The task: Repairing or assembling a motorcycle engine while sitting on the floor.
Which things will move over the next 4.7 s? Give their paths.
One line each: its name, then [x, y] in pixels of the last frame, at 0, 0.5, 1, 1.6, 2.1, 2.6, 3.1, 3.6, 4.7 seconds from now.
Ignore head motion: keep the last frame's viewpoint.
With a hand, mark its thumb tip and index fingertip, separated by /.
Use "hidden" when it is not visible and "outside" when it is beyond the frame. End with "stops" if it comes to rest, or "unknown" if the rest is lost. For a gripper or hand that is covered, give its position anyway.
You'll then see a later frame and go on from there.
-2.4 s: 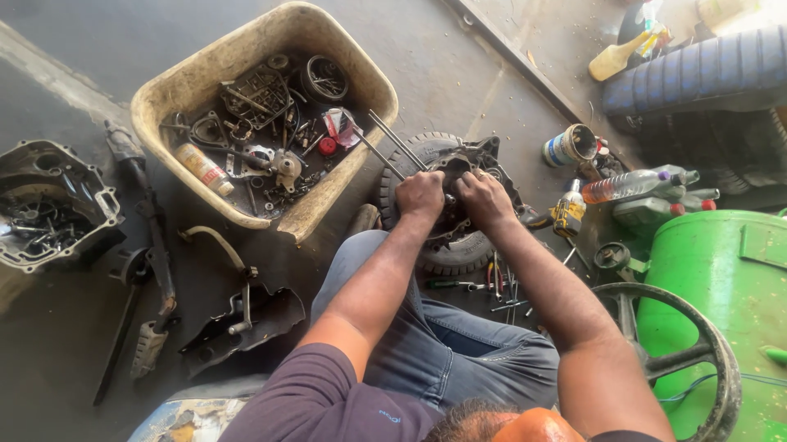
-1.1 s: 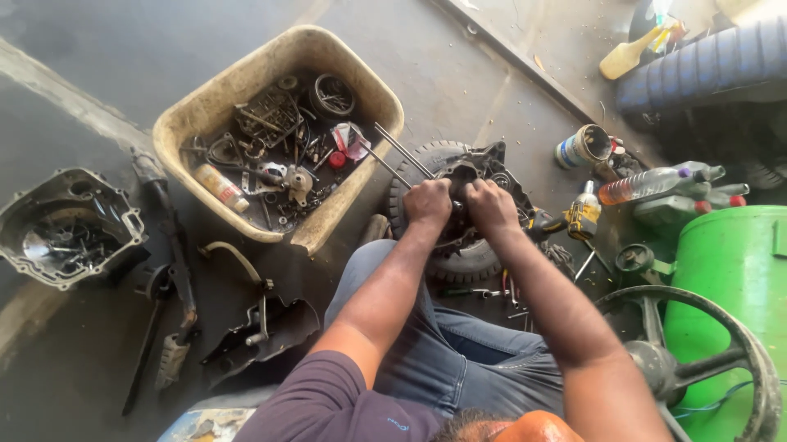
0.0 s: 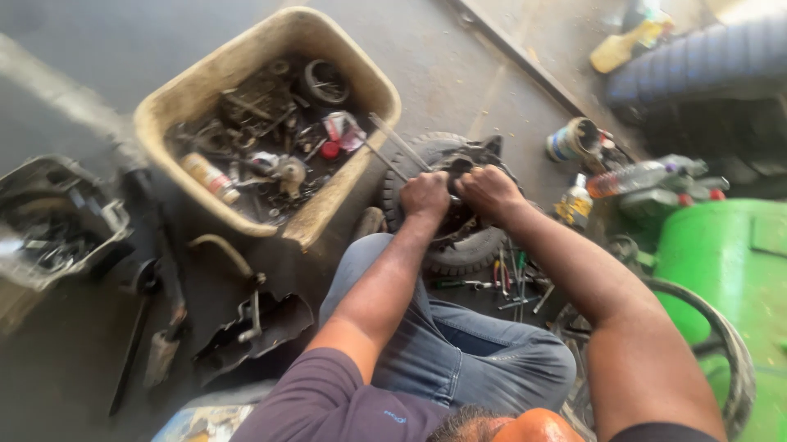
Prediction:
right hand: [473, 197]/[470, 186] [463, 191]/[467, 190] [465, 188]/[466, 186] [465, 184]/[464, 182] [470, 190]/[471, 187] [466, 186]/[468, 184] [464, 190]/[466, 187] stops

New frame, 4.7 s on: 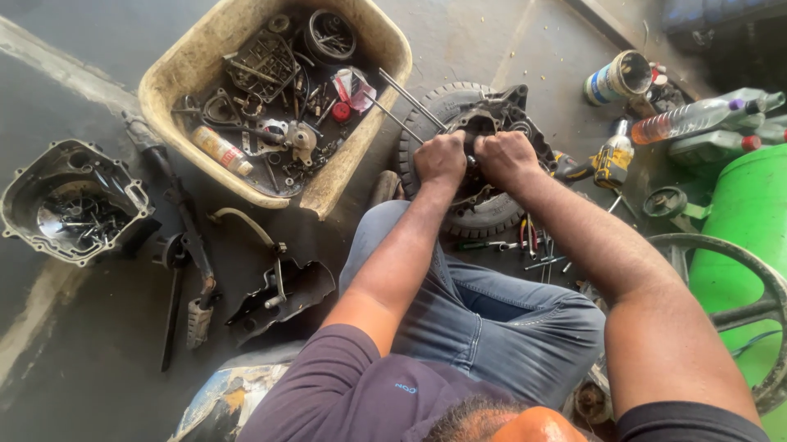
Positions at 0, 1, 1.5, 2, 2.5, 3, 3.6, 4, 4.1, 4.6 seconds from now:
left hand: [454, 136]/[458, 141] [447, 141]/[451, 140] [451, 138]/[448, 127] [475, 143]/[465, 135] [475, 148]/[466, 140] [475, 146]/[467, 142] [472, 146]/[466, 141] [477, 147]/[471, 144] [477, 147]/[469, 143] [447, 146]/[447, 139]
right hand: [487, 151]/[490, 152] [481, 151]/[481, 153] [505, 193]/[510, 196] [528, 225]/[527, 227] [524, 222]/[525, 223] [517, 221]/[515, 222] [512, 223]/[509, 223] [505, 222]/[503, 221] [501, 221]/[498, 220] [494, 222]/[490, 220]

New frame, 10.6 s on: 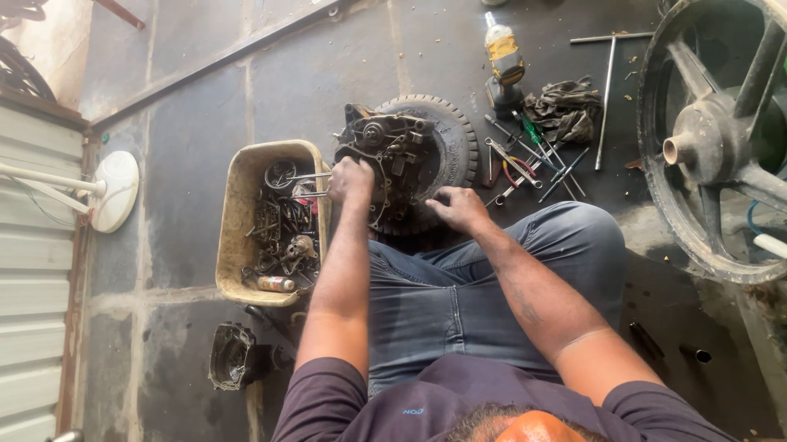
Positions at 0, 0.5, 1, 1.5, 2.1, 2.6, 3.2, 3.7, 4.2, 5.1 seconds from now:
left hand: [363, 160]/[351, 169] [360, 161]/[359, 158] [359, 164]/[353, 164] [354, 164]/[349, 163] [364, 160]/[355, 166] [361, 162]/[356, 167] [368, 167]/[356, 168] [364, 171]/[363, 173] [366, 169]/[363, 171] [374, 174]/[366, 172]
right hand: [427, 201]/[434, 197] [428, 201]/[434, 197] [427, 201]/[434, 196] [427, 203]/[432, 199] [437, 205]/[444, 201] [443, 206]/[448, 201] [446, 204]/[453, 202] stops

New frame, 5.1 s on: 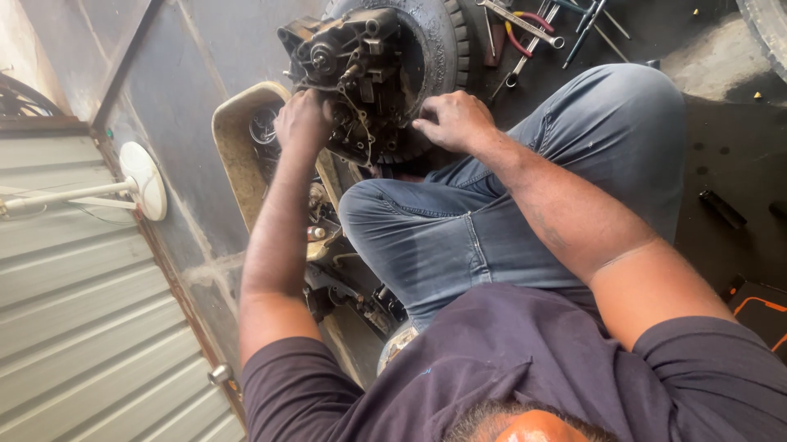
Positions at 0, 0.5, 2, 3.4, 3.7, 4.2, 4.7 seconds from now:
left hand: [327, 104]/[319, 103] [322, 103]/[320, 102] [320, 110]/[308, 96] [314, 102]/[306, 104] [313, 105]/[300, 104] stops
right hand: [415, 124]/[424, 119] [410, 126]/[417, 115] [406, 133]/[415, 122] [405, 134]/[417, 122] stops

